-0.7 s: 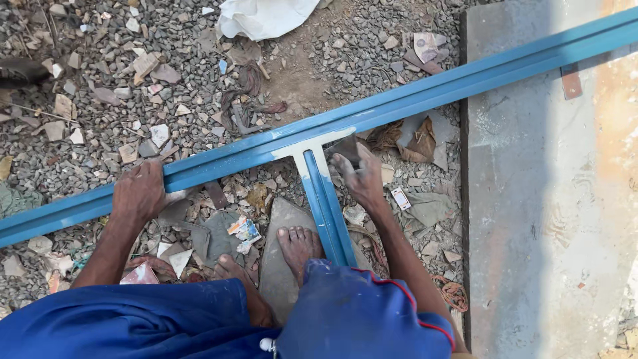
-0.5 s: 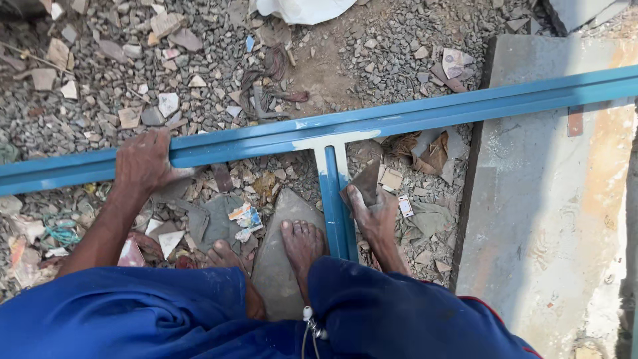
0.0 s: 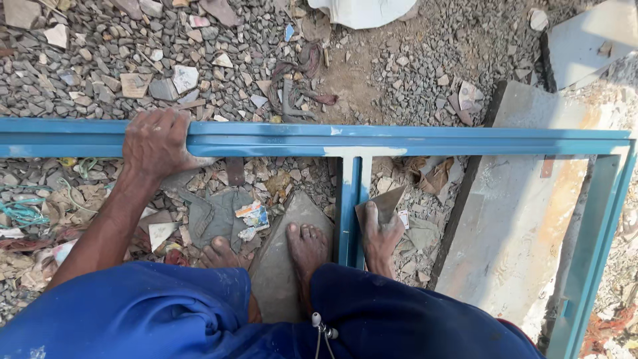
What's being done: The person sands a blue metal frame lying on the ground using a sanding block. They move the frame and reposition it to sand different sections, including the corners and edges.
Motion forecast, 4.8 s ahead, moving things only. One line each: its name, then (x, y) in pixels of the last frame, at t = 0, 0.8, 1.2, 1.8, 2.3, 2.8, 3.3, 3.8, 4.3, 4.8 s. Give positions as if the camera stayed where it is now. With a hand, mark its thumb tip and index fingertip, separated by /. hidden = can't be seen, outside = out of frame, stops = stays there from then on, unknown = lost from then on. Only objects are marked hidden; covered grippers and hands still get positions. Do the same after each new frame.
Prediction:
blue metal frame: (357, 146) (361, 152) (365, 157) (363, 152) stops
dark sandpaper piece: (381, 205) (389, 159) (388, 163) (367, 230) (374, 161) (379, 208) (382, 170) (381, 170) (382, 182) (379, 180)
left hand: (214, 156)/(183, 121) (222, 164)/(186, 138) (227, 175)/(192, 140) (221, 156)/(189, 129) (218, 144)/(189, 126) (221, 147)/(188, 125) (217, 150)/(187, 126) (221, 156)/(186, 130) (219, 153)/(184, 130) (220, 163)/(181, 134)
right hand: (372, 180)/(375, 185) (376, 165)/(376, 172) (375, 164)/(376, 168) (358, 215)/(359, 217) (365, 151)/(364, 155) (363, 211)/(366, 213) (363, 173)/(380, 176) (360, 171)/(369, 184) (365, 180)/(373, 186) (359, 174)/(364, 186)

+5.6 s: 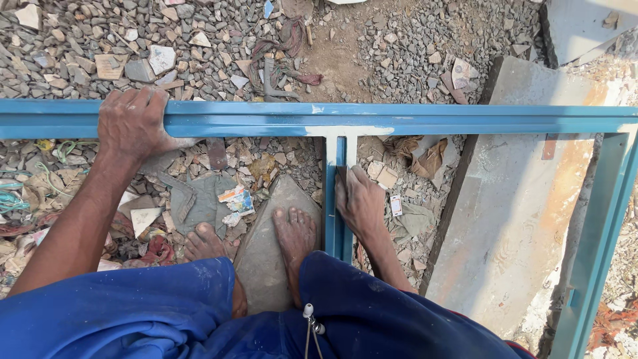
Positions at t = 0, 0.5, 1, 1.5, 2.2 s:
dark sandpaper piece: (342, 182) (336, 125) (341, 164) (364, 142) (433, 140)
left hand: (199, 135)/(159, 102) (200, 128)/(161, 104) (208, 140)/(165, 97) (207, 129)/(167, 97) (199, 117)/(172, 94)
right hand: (341, 160)/(344, 164) (332, 155)/(344, 156) (328, 159)/(339, 159) (349, 137)/(350, 144) (420, 127)/(428, 126)

